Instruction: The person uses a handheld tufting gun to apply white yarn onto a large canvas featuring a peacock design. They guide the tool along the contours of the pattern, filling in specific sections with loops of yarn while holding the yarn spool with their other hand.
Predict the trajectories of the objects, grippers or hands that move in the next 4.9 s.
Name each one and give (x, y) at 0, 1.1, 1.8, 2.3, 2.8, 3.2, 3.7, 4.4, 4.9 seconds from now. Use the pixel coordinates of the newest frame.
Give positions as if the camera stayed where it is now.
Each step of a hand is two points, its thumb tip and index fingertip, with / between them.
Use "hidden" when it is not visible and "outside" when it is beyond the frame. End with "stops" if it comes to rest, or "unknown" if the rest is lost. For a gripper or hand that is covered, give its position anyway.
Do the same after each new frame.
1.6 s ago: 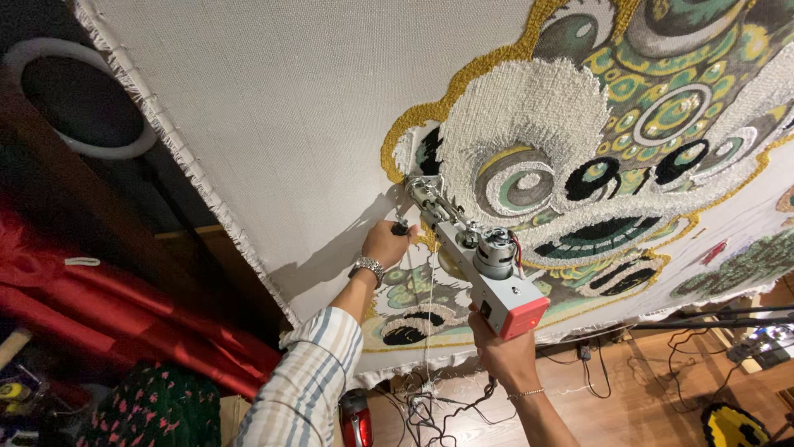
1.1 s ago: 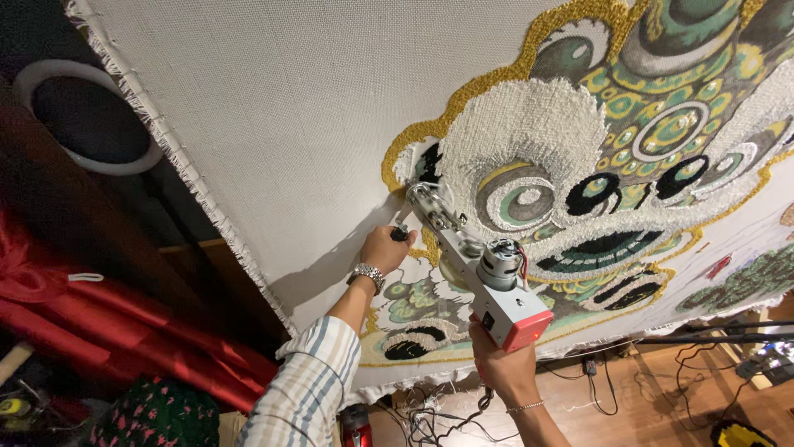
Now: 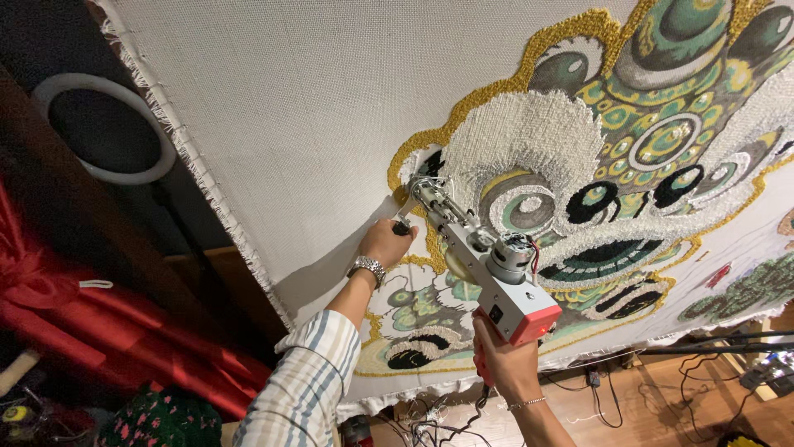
grey and red tufting gun: (491, 268) (504, 252) (513, 246) (523, 249) (589, 289) (591, 312) (557, 307) (545, 297) (511, 280)
left hand: (418, 231)/(400, 241) (418, 215)/(405, 222) (421, 206)/(407, 214) (440, 213)/(426, 224) (494, 252)/(488, 253) (489, 274)/(486, 272) (466, 291)/(468, 297) (456, 290)/(459, 299) (449, 257)/(442, 264)
right hand: (476, 319)/(479, 320) (486, 308)/(486, 310) (491, 302)/(489, 301) (504, 310)/(496, 299) (590, 359)/(571, 331) (594, 382)/(567, 349) (564, 374)/(541, 353) (552, 356)/(534, 341) (506, 336)/(501, 319)

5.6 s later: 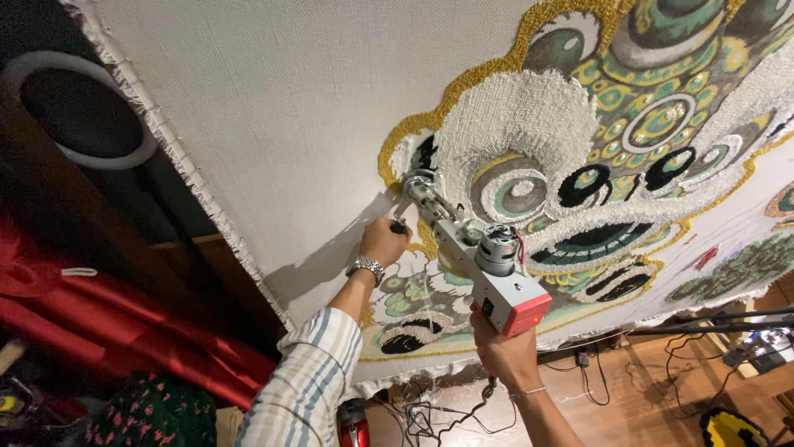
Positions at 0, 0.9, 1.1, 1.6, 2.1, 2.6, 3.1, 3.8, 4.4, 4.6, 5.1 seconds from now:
grey and red tufting gun: (483, 261) (490, 251) (492, 250) (496, 240) (502, 234) (511, 230) (540, 247) (571, 289) (544, 292) (541, 288) (525, 280)
left hand: (411, 230)/(401, 237) (412, 219)/(399, 224) (411, 216)/(399, 223) (411, 207)/(396, 208) (412, 202)/(398, 205) (417, 197)/(402, 201) (463, 214)/(457, 211) (482, 263)/(480, 265) (453, 282)/(454, 287) (451, 279)/(450, 286) (458, 266)/(451, 273)
right hand: (475, 314)/(476, 307) (482, 308)/(480, 305) (483, 307)/(480, 303) (484, 299)/(484, 299) (486, 295)/(489, 305) (493, 296)/(490, 296) (527, 318)/(517, 292) (576, 362)/(553, 335) (552, 361)/(527, 339) (548, 353)/(524, 334) (528, 340)/(512, 322)

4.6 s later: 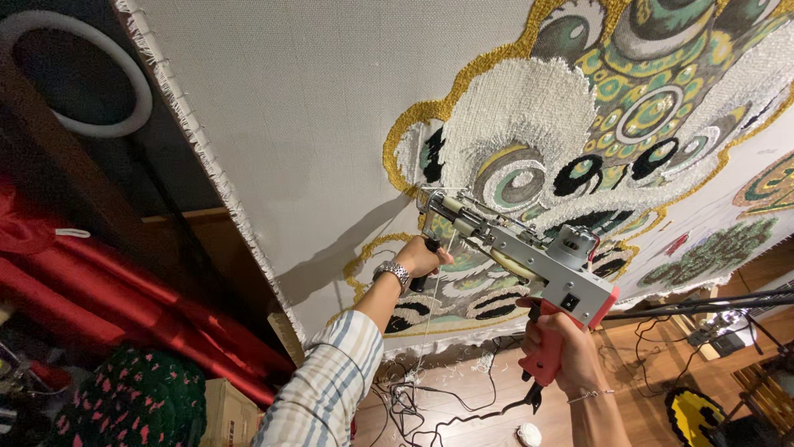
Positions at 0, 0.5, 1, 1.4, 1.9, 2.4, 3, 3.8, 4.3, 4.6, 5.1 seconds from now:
grey and red tufting gun: (536, 262) (521, 254) (481, 245) (475, 247) (477, 242) (484, 232) (487, 227) (498, 219) (506, 210) stops
left hand: (447, 256)/(446, 262) (456, 242)/(449, 249) (413, 225)/(400, 230) (391, 211)/(382, 217) (393, 202)/(384, 208) (394, 193)/(385, 200) (392, 190)/(382, 195) (398, 176)/(389, 185) (402, 164)/(393, 172) (406, 166)/(393, 172) (406, 173)/(396, 182)
right hand: (543, 320)/(520, 304) (525, 309)/(509, 293) (478, 297)/(479, 287) (470, 296)/(474, 281) (469, 292)/(476, 278) (478, 284)/(477, 272) (481, 279)/(480, 270) (485, 279)/(484, 273) (488, 272)/(490, 280) (493, 274)/(489, 259) (496, 271)/(493, 260)

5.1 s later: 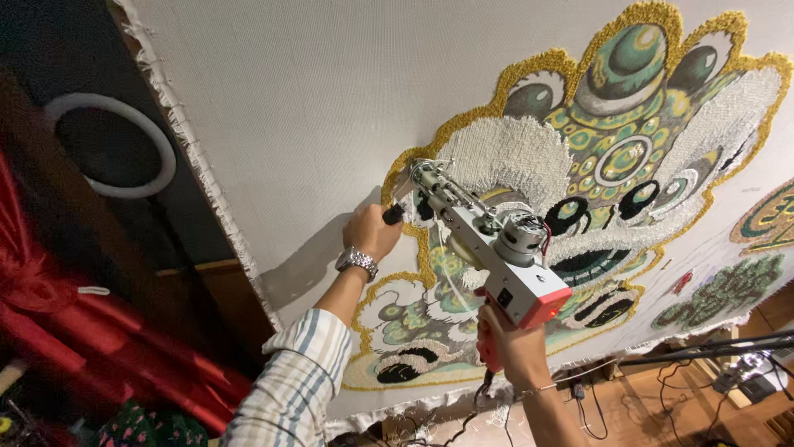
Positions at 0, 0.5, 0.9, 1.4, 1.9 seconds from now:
grey and red tufting gun: (495, 248) (559, 277) (576, 297) (540, 305) (525, 286)
left hand: (400, 218)/(392, 226) (484, 251)/(474, 255) (478, 272)/(483, 282) (462, 300)/(465, 316) (448, 278)/(447, 295)
right hand: (483, 309)/(481, 298) (563, 347)/(544, 318) (586, 352)/(560, 334) (591, 330)/(548, 331) (573, 398)/(579, 389)

